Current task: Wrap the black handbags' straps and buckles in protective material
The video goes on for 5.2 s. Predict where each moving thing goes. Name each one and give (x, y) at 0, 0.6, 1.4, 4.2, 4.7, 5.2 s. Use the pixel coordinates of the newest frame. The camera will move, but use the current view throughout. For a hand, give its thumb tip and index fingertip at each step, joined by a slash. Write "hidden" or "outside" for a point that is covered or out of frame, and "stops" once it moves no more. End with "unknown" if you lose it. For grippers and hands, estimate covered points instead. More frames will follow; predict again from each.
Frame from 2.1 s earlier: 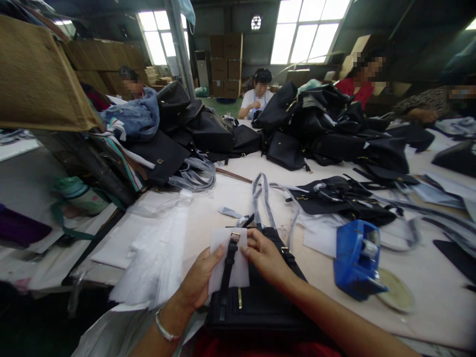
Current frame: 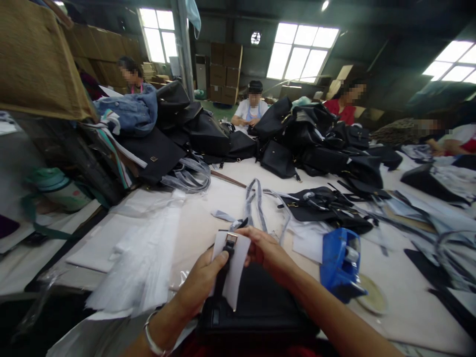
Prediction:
white protective sheet: (228, 266) (225, 265) (229, 254) hidden hidden hidden
right hand: (248, 233)/(236, 238) (243, 246)/(231, 245) (233, 241)/(239, 244) (367, 294)/(364, 300) (366, 298)/(361, 299) (354, 301)/(357, 309)

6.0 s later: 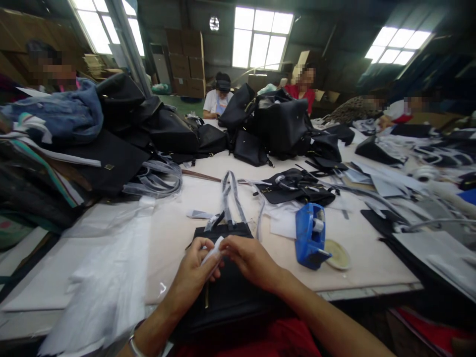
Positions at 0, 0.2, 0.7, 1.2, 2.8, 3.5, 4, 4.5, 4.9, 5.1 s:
black handbag with buckle straps: (227, 283) (226, 282) (228, 284) (228, 284) hidden hidden hidden (238, 280) (228, 284) (226, 282)
white protective sheet: (212, 256) (211, 253) (204, 265) (208, 259) hidden hidden hidden (200, 261) (201, 256) (202, 256)
right hand: (228, 254)/(221, 254) (227, 250)/(217, 243) (221, 245)/(216, 240) (213, 241)/(210, 238) (223, 302)/(232, 256) (329, 244)/(328, 253) (329, 259)/(327, 265) (312, 264)/(310, 268) (207, 275)/(201, 280) (210, 274)/(202, 275)

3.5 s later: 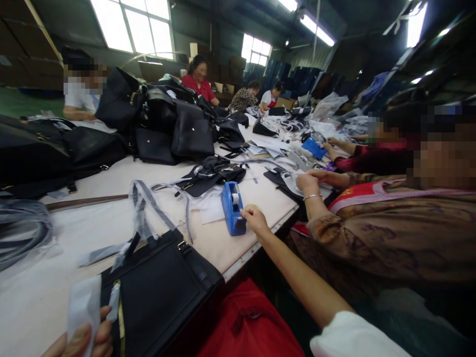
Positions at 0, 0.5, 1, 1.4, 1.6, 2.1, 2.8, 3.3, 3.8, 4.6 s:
black handbag with buckle straps: hidden hidden (156, 302) (136, 320) (138, 317) (141, 319) (153, 310) (155, 301) (161, 300) (163, 285)
white protective sheet: hidden hidden (98, 318) (97, 310) (105, 307) (103, 322) (92, 334) (89, 339) (92, 332) (83, 342)
right hand: (242, 209)/(244, 217) (243, 222)/(245, 227) (231, 234)/(232, 238) (90, 339)/(83, 352) (110, 327)/(95, 338) (104, 325)/(71, 299) (125, 278)/(95, 271) (183, 223)/(189, 215) (179, 256)/(183, 245) (214, 216)/(210, 214)

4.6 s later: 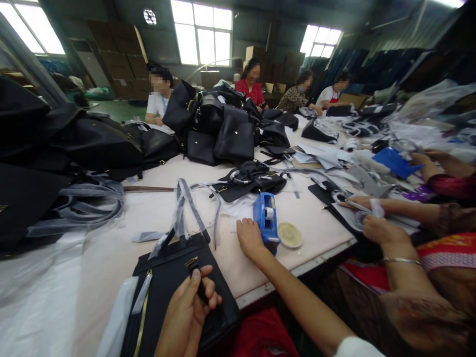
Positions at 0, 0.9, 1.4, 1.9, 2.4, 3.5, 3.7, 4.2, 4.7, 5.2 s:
black handbag with buckle straps: (178, 297) (163, 317) (164, 312) (171, 313) (173, 312) (167, 316) (163, 316) (163, 317) (167, 310) (172, 303)
white protective sheet: (239, 214) (235, 240) (222, 247) (219, 256) (213, 259) (215, 268) (214, 268) (214, 262) (213, 258) (224, 256)
left hand: (206, 271)/(212, 269) (189, 270)/(206, 261) (204, 255)/(213, 254) (208, 242)/(197, 233) (207, 242)/(210, 235) (215, 258)/(216, 240) (211, 256)/(214, 240) (217, 251)/(225, 249) (216, 250)/(221, 244) (226, 260)/(227, 251)
right hand: (242, 228)/(238, 224) (238, 238)/(238, 217) (226, 231)/(222, 232) (213, 232)/(210, 234) (215, 246)/(213, 222) (219, 241)/(220, 235) (236, 233)/(225, 223) (216, 245)/(213, 251) (221, 243)/(220, 248) (229, 244)/(230, 248)

